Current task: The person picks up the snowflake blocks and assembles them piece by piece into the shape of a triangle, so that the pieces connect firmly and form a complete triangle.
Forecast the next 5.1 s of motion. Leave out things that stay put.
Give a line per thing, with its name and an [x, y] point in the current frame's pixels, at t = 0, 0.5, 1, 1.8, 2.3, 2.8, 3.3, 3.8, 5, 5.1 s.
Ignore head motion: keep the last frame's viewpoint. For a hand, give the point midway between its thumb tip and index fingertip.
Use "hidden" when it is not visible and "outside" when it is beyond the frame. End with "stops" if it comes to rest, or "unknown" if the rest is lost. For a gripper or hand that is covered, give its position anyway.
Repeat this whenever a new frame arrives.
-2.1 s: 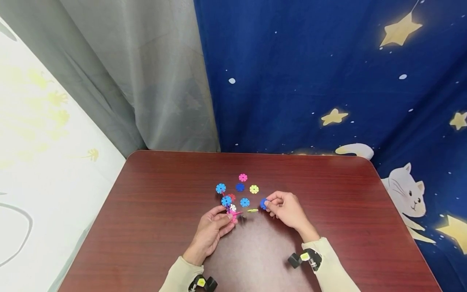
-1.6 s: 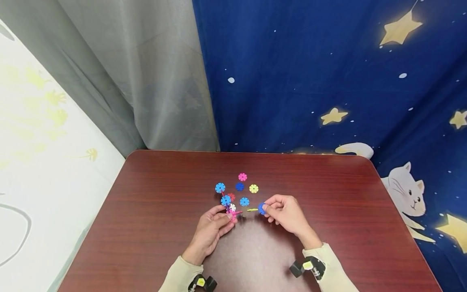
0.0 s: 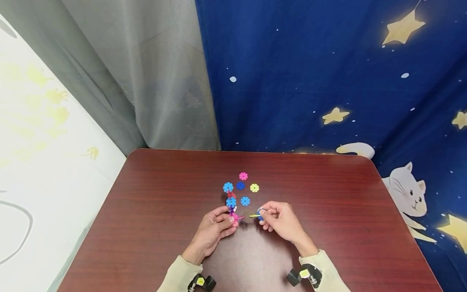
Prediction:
multicolored snowflake block assembly: [235, 217] [230, 210] [228, 215] [227, 216] [229, 215] [228, 214] stops
left hand: [228, 215] [233, 208] [236, 211] [238, 215] [238, 212] [238, 215] [237, 217] [240, 216] [236, 215] [235, 215]

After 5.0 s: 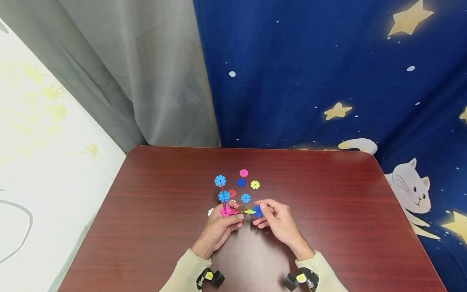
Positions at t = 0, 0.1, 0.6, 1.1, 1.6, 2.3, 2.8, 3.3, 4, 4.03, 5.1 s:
multicolored snowflake block assembly: [226, 212] [225, 212] [224, 211] [222, 205] [218, 201] [214, 201] [214, 202] [212, 204] [209, 207] [209, 207] [213, 205]
dark blue snowflake block: [258, 212] [257, 212] [256, 210] [253, 209] [248, 211] stops
yellow snowflake block: [255, 185] [255, 185] [255, 185] [255, 185] [255, 185] [255, 185] [255, 185] [253, 197] [253, 209] stops
left hand: [236, 213] [236, 213] [233, 209] [234, 203] [235, 203] [231, 208] [232, 207] [233, 207] [233, 208] [233, 208] [230, 204]
right hand: [253, 206] [253, 206] [251, 209] [249, 209] [244, 210] [252, 187] [250, 186] [249, 196] [249, 211] stops

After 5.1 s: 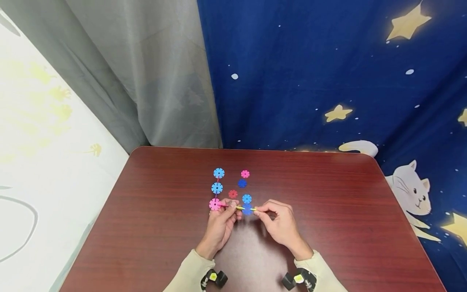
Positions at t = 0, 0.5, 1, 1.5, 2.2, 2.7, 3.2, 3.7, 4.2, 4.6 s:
multicolored snowflake block assembly: [215, 204] [217, 207] [220, 208] [225, 212] [228, 217] [226, 229] [224, 232] stops
dark blue snowflake block: [247, 209] [250, 214] [252, 214] [258, 216] [261, 218] [258, 224] [255, 226] [255, 233] stops
yellow snowflake block: [255, 209] [258, 215] [262, 217] [266, 218] [269, 220] [268, 225] [264, 227] [263, 233] stops
left hand: [232, 203] [233, 207] [236, 209] [237, 205] [223, 198] [223, 203] stops
right hand: [251, 213] [251, 217] [250, 213] [250, 216] [252, 219] [250, 226] [248, 228] [247, 215] [242, 201] [244, 203]

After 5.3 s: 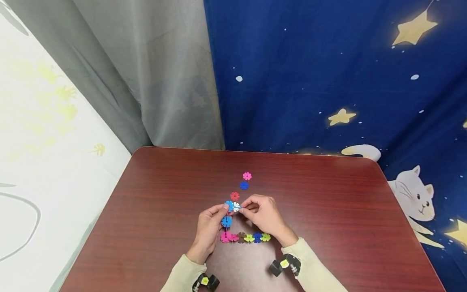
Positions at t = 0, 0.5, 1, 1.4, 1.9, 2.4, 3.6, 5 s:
dark blue snowflake block: [258, 238] [258, 244] [257, 247] [257, 247] [255, 245] [255, 245] stops
yellow snowflake block: [266, 238] [267, 243] [265, 248] [266, 249] [264, 246] [265, 245] [264, 246] [265, 250]

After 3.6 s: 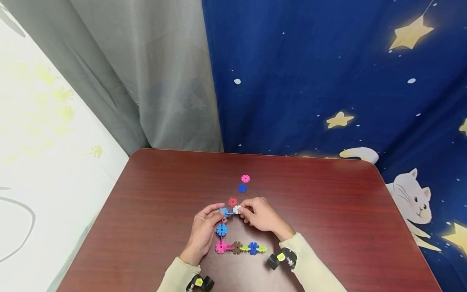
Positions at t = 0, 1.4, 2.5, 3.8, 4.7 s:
multicolored snowflake block assembly: [221, 247] [222, 247] [225, 250] [225, 258] [218, 261]
yellow snowflake block: [262, 249] [263, 253] [265, 241] [264, 239] [258, 249]
light blue snowflake block: [231, 213] [232, 213] hidden [222, 223] hidden
white snowflake block: [237, 209] [240, 211] [233, 214] [230, 221] [225, 224]
red snowflake block: [233, 202] [233, 202] [233, 202] [233, 203] [233, 213]
left hand: [220, 209] [221, 210] [225, 211] [219, 221] [220, 221]
right hand: [234, 213] [235, 215] [229, 216] [228, 203] [231, 214]

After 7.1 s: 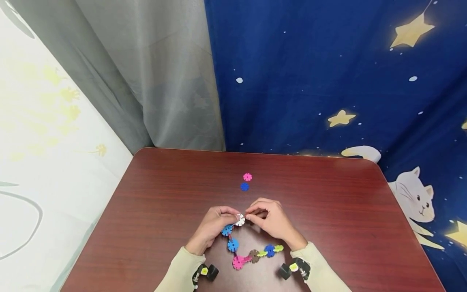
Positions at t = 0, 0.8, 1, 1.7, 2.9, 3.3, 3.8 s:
dark blue snowflake block: [245, 187] [245, 187] [245, 186] [247, 190] [253, 209] stops
right hand: [242, 216] [243, 191] [241, 186] [241, 191] [248, 209] [248, 212] [247, 213]

